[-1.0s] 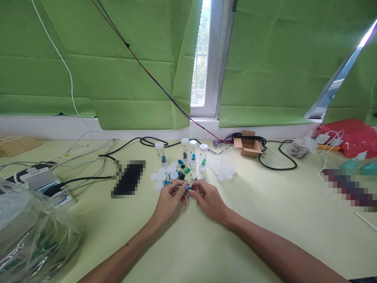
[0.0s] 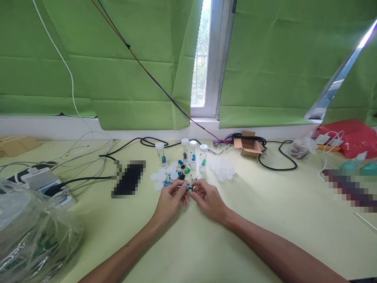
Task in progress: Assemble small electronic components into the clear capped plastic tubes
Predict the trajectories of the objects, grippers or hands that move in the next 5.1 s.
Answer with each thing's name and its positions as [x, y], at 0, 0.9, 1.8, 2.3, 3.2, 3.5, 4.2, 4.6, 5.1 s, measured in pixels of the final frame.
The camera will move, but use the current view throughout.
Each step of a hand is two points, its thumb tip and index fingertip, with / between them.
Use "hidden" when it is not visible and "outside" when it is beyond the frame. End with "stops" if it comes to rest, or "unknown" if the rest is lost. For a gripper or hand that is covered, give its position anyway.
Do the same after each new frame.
left hand: [190, 184]/[192, 186] [180, 178]/[192, 183] [178, 177]/[187, 174] [179, 178]/[188, 174] stops

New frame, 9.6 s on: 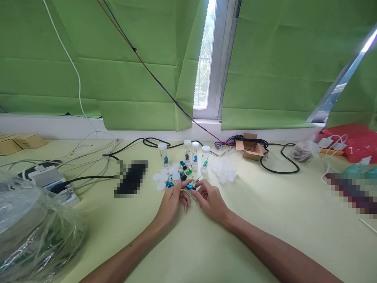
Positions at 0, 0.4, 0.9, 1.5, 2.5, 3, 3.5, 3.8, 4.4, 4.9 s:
right hand: [193, 191]/[195, 191] [194, 191]/[196, 195] [192, 192]/[195, 191] [195, 188]/[198, 198] [195, 188]/[199, 201] [193, 194]/[195, 192] [195, 188]/[199, 201] [192, 194]/[195, 190] [195, 188]/[199, 200] [192, 194]/[195, 191]

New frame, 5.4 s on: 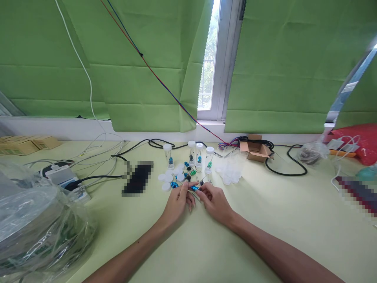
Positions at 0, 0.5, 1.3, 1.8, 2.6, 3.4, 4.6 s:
left hand: [190, 182]/[199, 184] [198, 188]/[200, 187] stops
right hand: [198, 191]/[200, 195] [199, 189]/[201, 199] [198, 192]/[198, 195] [198, 189]/[198, 194] [201, 188]/[202, 203] stops

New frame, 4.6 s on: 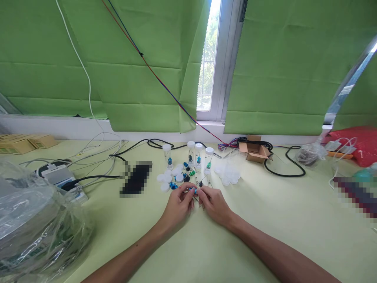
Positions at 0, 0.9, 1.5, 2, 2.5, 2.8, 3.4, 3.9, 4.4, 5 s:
right hand: [198, 190]/[201, 203] [198, 191]/[198, 201] [196, 193]/[196, 196] [196, 193]/[196, 193] [197, 191]/[197, 198] [196, 193]/[196, 194] [197, 192]/[197, 200] [196, 195]/[195, 192] [197, 192]/[197, 201] [196, 195]/[196, 193]

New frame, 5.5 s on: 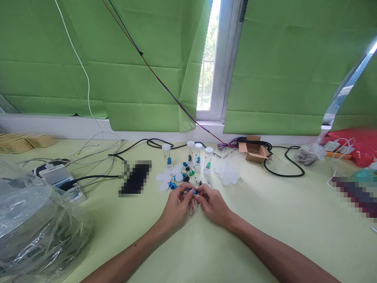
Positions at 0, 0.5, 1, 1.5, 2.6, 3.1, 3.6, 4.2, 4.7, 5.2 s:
blue electronic component with wire leads: [195, 192] [195, 190] [196, 188] [199, 184] [195, 198] [200, 211] [202, 204] [205, 207] stops
left hand: [197, 189]/[197, 191] [196, 188]/[198, 188] [199, 193]/[199, 182] [188, 180]/[193, 188] [192, 184]/[197, 195] [200, 193]/[202, 209] [192, 182]/[193, 186] [223, 174]/[219, 172] [234, 172]/[223, 169] [231, 173]/[225, 171]
right hand: [197, 196]/[195, 197] [196, 195]/[195, 190] [198, 193]/[198, 191] [199, 190]/[203, 191] [202, 187]/[199, 188] [200, 189]/[201, 196] [202, 191]/[201, 200] [204, 191]/[206, 203] [204, 193]/[209, 203] [204, 195]/[210, 205]

